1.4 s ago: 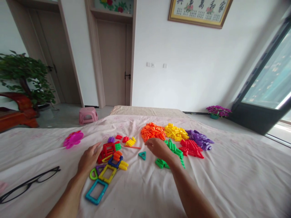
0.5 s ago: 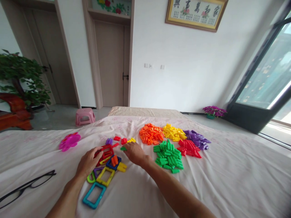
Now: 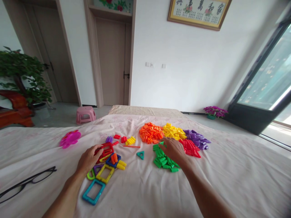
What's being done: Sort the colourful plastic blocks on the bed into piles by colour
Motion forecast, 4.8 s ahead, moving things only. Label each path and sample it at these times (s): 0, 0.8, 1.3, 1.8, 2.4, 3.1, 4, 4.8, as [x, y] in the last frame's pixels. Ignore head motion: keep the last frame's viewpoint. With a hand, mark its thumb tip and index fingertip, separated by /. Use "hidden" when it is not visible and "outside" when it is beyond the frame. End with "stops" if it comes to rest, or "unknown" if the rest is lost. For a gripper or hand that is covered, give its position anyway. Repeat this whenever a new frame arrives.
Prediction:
yellow plastic block: [130, 141] [130, 140] [168, 127] hidden hidden hidden hidden hidden
small yellow plastic block: [133, 139] [133, 139] [133, 139] [133, 139] [130, 140] [167, 127] hidden hidden
small yellow plastic block: [126, 144] [126, 144] [126, 144] [126, 144] [126, 144] [126, 144] [128, 141] [134, 139]
right hand: [160, 144]/[161, 143] [133, 140]/[133, 141] [168, 130]/[166, 131] unknown

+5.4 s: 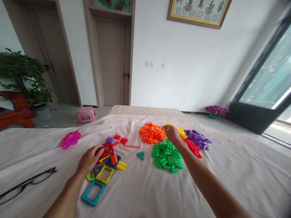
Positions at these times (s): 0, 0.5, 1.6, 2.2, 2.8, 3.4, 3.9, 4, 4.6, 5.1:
orange plastic block: [114, 159] [114, 159] [114, 159] [114, 158] [119, 157] [152, 128] hidden hidden hidden hidden
red plastic block: [124, 140] [124, 140] [124, 140] [124, 140] [124, 140] [124, 140] [124, 141] [124, 141] [159, 134] [190, 143]
right hand: [167, 131]/[164, 128] [120, 169]/[123, 164] unknown

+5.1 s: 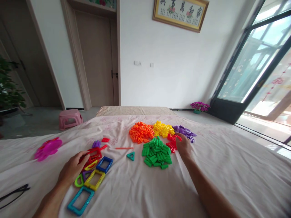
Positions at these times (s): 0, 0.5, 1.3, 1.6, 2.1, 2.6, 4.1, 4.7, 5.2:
red plastic block: [105, 140] [105, 140] [111, 140] [132, 136] [166, 137] hidden hidden hidden hidden
pair of red square tiles: [95, 154] [95, 154] [95, 154] [95, 154] [92, 153] [88, 150] [90, 150] stops
left hand: [88, 156]/[88, 154] [88, 155]/[89, 153] [88, 155]/[89, 153] [87, 155]/[89, 154] [85, 153]/[85, 153] [74, 151]/[74, 152] [81, 154]/[78, 150] stops
right hand: [177, 137]/[175, 133] [119, 148]/[113, 143] [116, 147]/[111, 144] [136, 140]/[131, 136] [166, 139]/[162, 136] [107, 149]/[104, 147] [112, 158]/[108, 159] [93, 163]/[94, 157] [98, 164]/[98, 162]

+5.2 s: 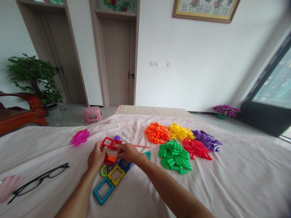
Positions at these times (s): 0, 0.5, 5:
pair of red square tiles: [112, 144] [112, 143] [126, 147]
left hand: [105, 146]/[102, 142] [105, 146]/[103, 142] [111, 147]/[109, 145]
right hand: [118, 158]/[118, 156] [114, 159]/[113, 155] [161, 172]/[158, 156]

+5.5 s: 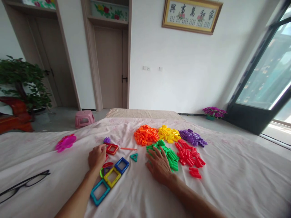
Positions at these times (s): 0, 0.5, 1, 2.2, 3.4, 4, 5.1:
dark blue square tile: [122, 165] [120, 169] [124, 176] [122, 169] [126, 169] [123, 166] [123, 169]
yellow square tile: [112, 177] [111, 180] [112, 183] [113, 177] [112, 186] [112, 185] [109, 184]
light blue square tile: [100, 192] [98, 196] [97, 194] [100, 191] [92, 190] stops
left hand: [105, 147]/[105, 146] [94, 159]/[97, 154] [101, 160]/[101, 157] [116, 176]/[119, 167] [126, 174]/[125, 174] [122, 172]/[125, 169] [121, 170]/[123, 156]
right hand: [147, 164]/[145, 157] [125, 175]/[120, 168] [125, 177]/[125, 172] [127, 176]/[125, 171] [131, 170]/[126, 156] [125, 173]/[124, 160] [126, 176]/[123, 162]

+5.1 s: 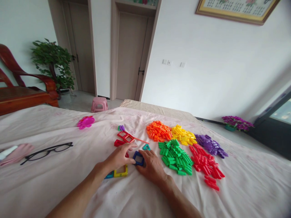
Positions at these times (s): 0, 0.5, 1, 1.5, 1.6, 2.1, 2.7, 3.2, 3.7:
dark blue square tile: [139, 159] [143, 141] [138, 132] stops
left hand: [134, 159]/[138, 146] [106, 139]/[108, 135] [106, 139]/[109, 137] [109, 138]/[112, 138] [110, 137]/[113, 139] [114, 138]/[117, 139] [113, 139]/[116, 140] [113, 138]/[116, 139] [117, 135]/[120, 138]
right hand: [139, 166]/[137, 152] [140, 145]/[142, 137] [138, 137]/[138, 129] [130, 144]/[127, 143] [130, 144]/[127, 142] [130, 143]/[127, 143] [128, 146]/[129, 144] [130, 145]/[130, 144] [130, 139]/[131, 141]

